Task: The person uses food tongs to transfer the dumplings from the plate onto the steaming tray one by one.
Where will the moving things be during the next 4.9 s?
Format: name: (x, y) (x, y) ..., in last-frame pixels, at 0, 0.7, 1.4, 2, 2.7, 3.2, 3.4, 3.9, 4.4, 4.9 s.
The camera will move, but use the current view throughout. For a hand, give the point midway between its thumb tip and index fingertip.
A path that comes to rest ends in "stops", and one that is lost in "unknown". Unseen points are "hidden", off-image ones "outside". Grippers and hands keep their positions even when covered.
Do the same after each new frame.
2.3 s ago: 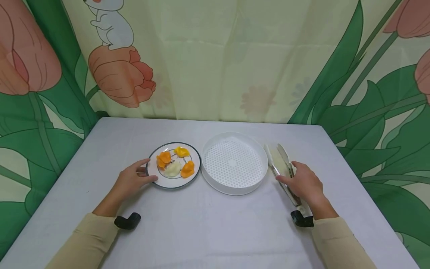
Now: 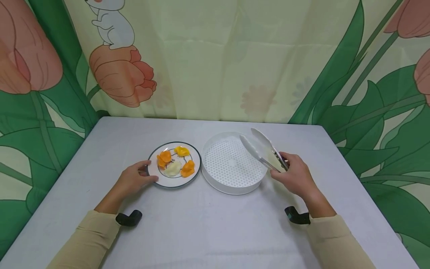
metal food tongs: (267, 153) (239, 159) (208, 167) (198, 167) (193, 168) (195, 166) (202, 160) (234, 150) (250, 147) (253, 148)
white dumpling: (173, 168) (173, 168) (173, 168) (173, 168) (174, 166) (176, 164) (181, 156) (210, 142) (230, 138) (234, 141)
right hand: (278, 162) (251, 166) (222, 170) (210, 171) (206, 172) (210, 168) (219, 164) (248, 156) (263, 152) (267, 154)

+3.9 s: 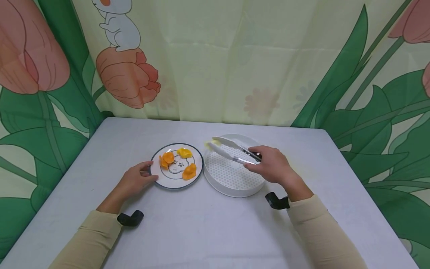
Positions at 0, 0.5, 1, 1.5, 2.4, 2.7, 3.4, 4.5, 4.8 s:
metal food tongs: (236, 152) (253, 149) (256, 151) (256, 152) (227, 163) (215, 167) (202, 171) (205, 169) (222, 161)
white dumpling: (212, 144) (232, 140) (237, 144) stops
orange dumpling: (189, 172) (189, 172) (189, 172) (189, 172) (189, 172) (189, 172) (189, 172) (182, 167) (199, 155)
left hand: (156, 171) (156, 171) (157, 171) (156, 171) (155, 171) (152, 171) (147, 171) stops
right hand: (250, 158) (266, 155) (270, 157) (270, 157) (241, 167) (229, 171) (216, 173) (219, 172) (237, 166)

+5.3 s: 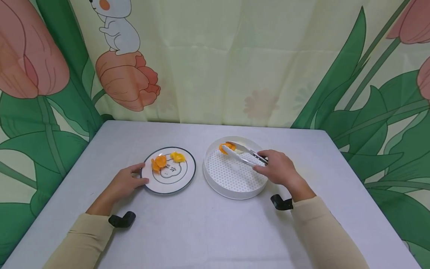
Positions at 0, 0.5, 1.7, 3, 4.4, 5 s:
metal food tongs: (247, 155) (243, 155) (231, 153) (199, 160) (199, 156) (226, 149)
yellow dumpling: (178, 157) (178, 157) (178, 157) (178, 157) (178, 150) (203, 138)
right hand: (259, 161) (255, 160) (243, 160) (212, 168) (210, 163) (237, 156)

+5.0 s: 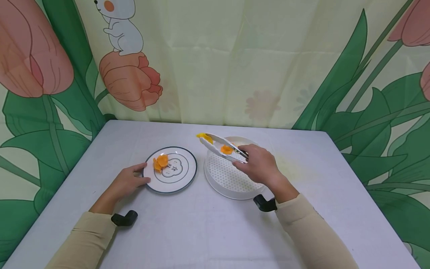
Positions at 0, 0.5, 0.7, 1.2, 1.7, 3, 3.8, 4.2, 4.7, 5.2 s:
metal food tongs: (227, 149) (240, 154) (240, 156) (235, 160) (235, 154) (198, 166) (189, 166) (191, 164) (212, 158) (231, 158)
yellow dumpling: (205, 137) (221, 144) (223, 148) (218, 152) stops
orange dumpling: (163, 161) (163, 161) (163, 161) (163, 161) (163, 161) (163, 161) (169, 161) (172, 159) (189, 150) (205, 148)
right hand: (238, 156) (252, 161) (251, 164) (248, 166) (247, 162) (210, 170) (201, 169) (205, 169) (224, 165) (242, 166)

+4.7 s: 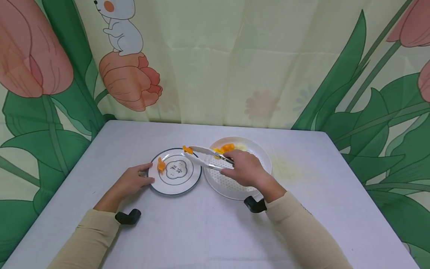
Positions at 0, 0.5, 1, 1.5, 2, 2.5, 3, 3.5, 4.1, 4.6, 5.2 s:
metal food tongs: (212, 158) (230, 158) (236, 165) (233, 167) (233, 166) (228, 162) (200, 170) (184, 173) (179, 174) (182, 172) (193, 162)
orange dumpling: (188, 150) (205, 148) (214, 155) (213, 158) stops
orange dumpling: (161, 165) (161, 165) (161, 165) (161, 165) (161, 165) (161, 165) (161, 165) (161, 165) (161, 165) (164, 162) (170, 148)
right hand: (224, 165) (242, 166) (249, 172) (246, 173) (246, 173) (240, 170) (213, 176) (197, 180) (193, 181) (196, 181) (206, 170)

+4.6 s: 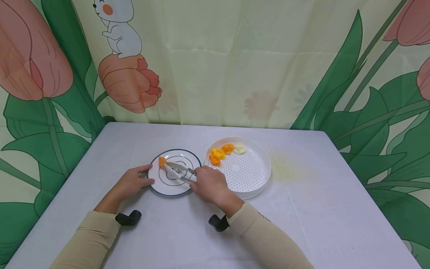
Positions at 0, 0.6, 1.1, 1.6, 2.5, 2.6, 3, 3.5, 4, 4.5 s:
metal food tongs: (181, 173) (193, 162) (227, 154) (251, 161) (255, 169) (255, 169) (256, 167) (251, 164) (228, 169) (206, 178)
orange dumpling: (163, 162) (169, 149) (202, 138) (225, 143) (230, 157) (230, 157) (230, 159) stops
right hand: (196, 182) (205, 170) (239, 163) (263, 169) (267, 178) (267, 178) (268, 177) (264, 175) (242, 179) (220, 188)

